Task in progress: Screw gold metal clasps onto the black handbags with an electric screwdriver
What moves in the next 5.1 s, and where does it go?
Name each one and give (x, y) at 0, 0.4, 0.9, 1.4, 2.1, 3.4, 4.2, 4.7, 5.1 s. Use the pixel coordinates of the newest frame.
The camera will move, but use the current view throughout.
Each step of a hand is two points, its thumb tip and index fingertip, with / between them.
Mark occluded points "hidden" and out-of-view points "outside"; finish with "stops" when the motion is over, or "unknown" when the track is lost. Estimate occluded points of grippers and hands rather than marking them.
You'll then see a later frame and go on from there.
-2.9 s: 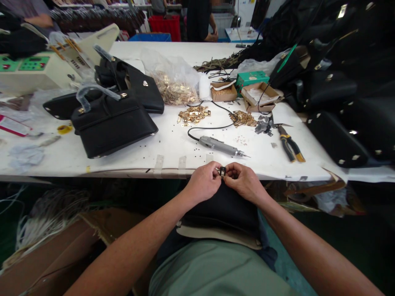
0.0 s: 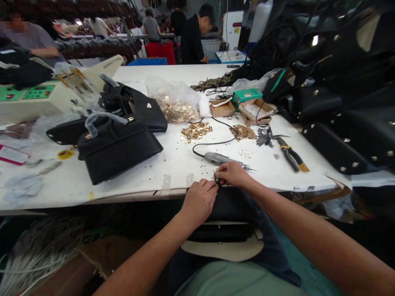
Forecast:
black handbag with beige lining: (222, 220) (222, 222) (220, 217) (219, 203) (223, 224) (223, 216) (223, 209) (227, 209) (224, 205)
right hand: (216, 176)/(217, 177) (217, 176)/(216, 178) (217, 176)/(217, 175) (220, 182)/(215, 177) (221, 181)/(217, 176) (220, 180)/(217, 172) (250, 225)/(252, 233) (244, 140)/(240, 137) (240, 137)/(240, 137)

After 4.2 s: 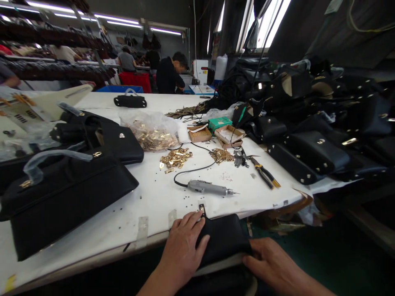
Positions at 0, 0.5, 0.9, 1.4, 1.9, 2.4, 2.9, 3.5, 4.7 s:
black handbag with beige lining: (216, 251) (219, 249) (216, 245) (215, 264) (215, 264) (215, 261) (215, 261) (215, 260) (217, 266)
gray electric screwdriver: (210, 188) (210, 188) (210, 188) (210, 188) (210, 188) (210, 188) (210, 188) (210, 188) (243, 155)
gold clasp plate: hidden hidden hidden (216, 193) (204, 212) stops
right hand: (247, 264)/(250, 275) (225, 165)/(221, 162) (220, 161)/(221, 161) (216, 189)/(216, 187) (203, 207)/(204, 209) (203, 207)/(203, 209) (205, 206)/(204, 209) (205, 205)/(203, 208) (244, 156)/(239, 158)

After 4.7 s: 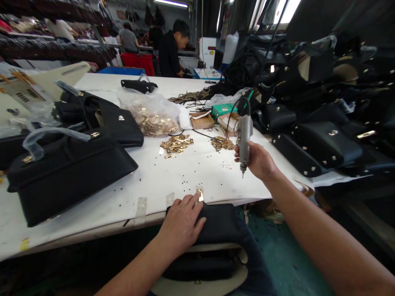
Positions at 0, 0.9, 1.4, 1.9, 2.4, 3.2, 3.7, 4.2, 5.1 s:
gray electric screwdriver: (244, 141) (246, 141) (223, 165) (219, 168) (217, 170) (218, 170) (218, 171) (219, 170) (207, 161)
right hand: (245, 142)/(239, 146) (234, 140)/(238, 144) (225, 156)/(218, 163) (219, 161)/(212, 168) (217, 163)/(211, 170) (220, 164)/(212, 170) (219, 166)/(212, 171) (220, 165)/(213, 170) (190, 166)/(196, 172)

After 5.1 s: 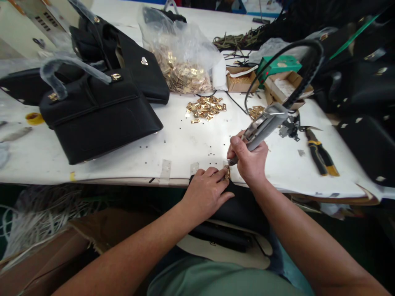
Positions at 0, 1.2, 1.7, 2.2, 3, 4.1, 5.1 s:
black handbag with beige lining: (227, 224) (228, 224) (233, 222) (233, 225) (233, 223) (232, 225) (229, 213)
gray electric screwdriver: (257, 135) (250, 133) (255, 133) (285, 123) (263, 179) (264, 182) (326, 116)
left hand: (233, 195)/(230, 182) (227, 193)/(229, 185) (224, 188)/(225, 180) (226, 189)/(225, 179) (227, 189)/(226, 178) (229, 190)/(226, 184) (224, 179)/(228, 171)
right hand: (230, 137)/(233, 145) (230, 145)/(231, 150) (237, 141)/(234, 148) (268, 123)/(256, 137) (256, 172)/(246, 173) (256, 172)/(246, 173) (306, 108)/(303, 118)

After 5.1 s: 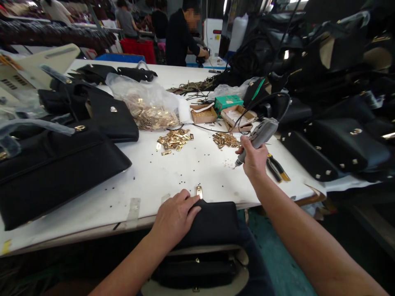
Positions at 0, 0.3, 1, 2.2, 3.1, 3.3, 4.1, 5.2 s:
black handbag with beige lining: (204, 245) (203, 244) (202, 251) (202, 255) (202, 255) (201, 255) (202, 257) hidden
gray electric screwdriver: (257, 140) (245, 139) (230, 153) (217, 164) (216, 161) (215, 162) (200, 168) (203, 174)
right hand: (242, 136)/(245, 142) (232, 135)/(235, 141) (216, 150)/(220, 159) (201, 161)/(206, 170) (198, 163)/(204, 170) (195, 166)/(201, 172) (183, 183)/(191, 187) (208, 186)/(208, 172)

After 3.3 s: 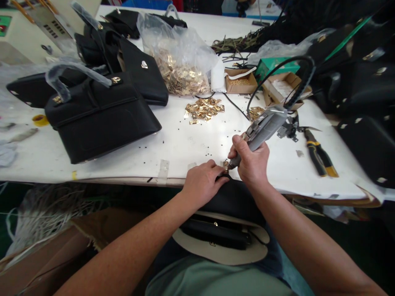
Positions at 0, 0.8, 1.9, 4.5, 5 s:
black handbag with wrapped handle: (102, 120) (102, 120) (102, 120) (102, 120) (104, 129)
gray electric screwdriver: (259, 135) (240, 139) (236, 148) (236, 158) (236, 158)
right hand: (233, 136)/(236, 145) (217, 153)/(224, 158) (241, 161)/(242, 147) (277, 177)/(270, 166) unknown

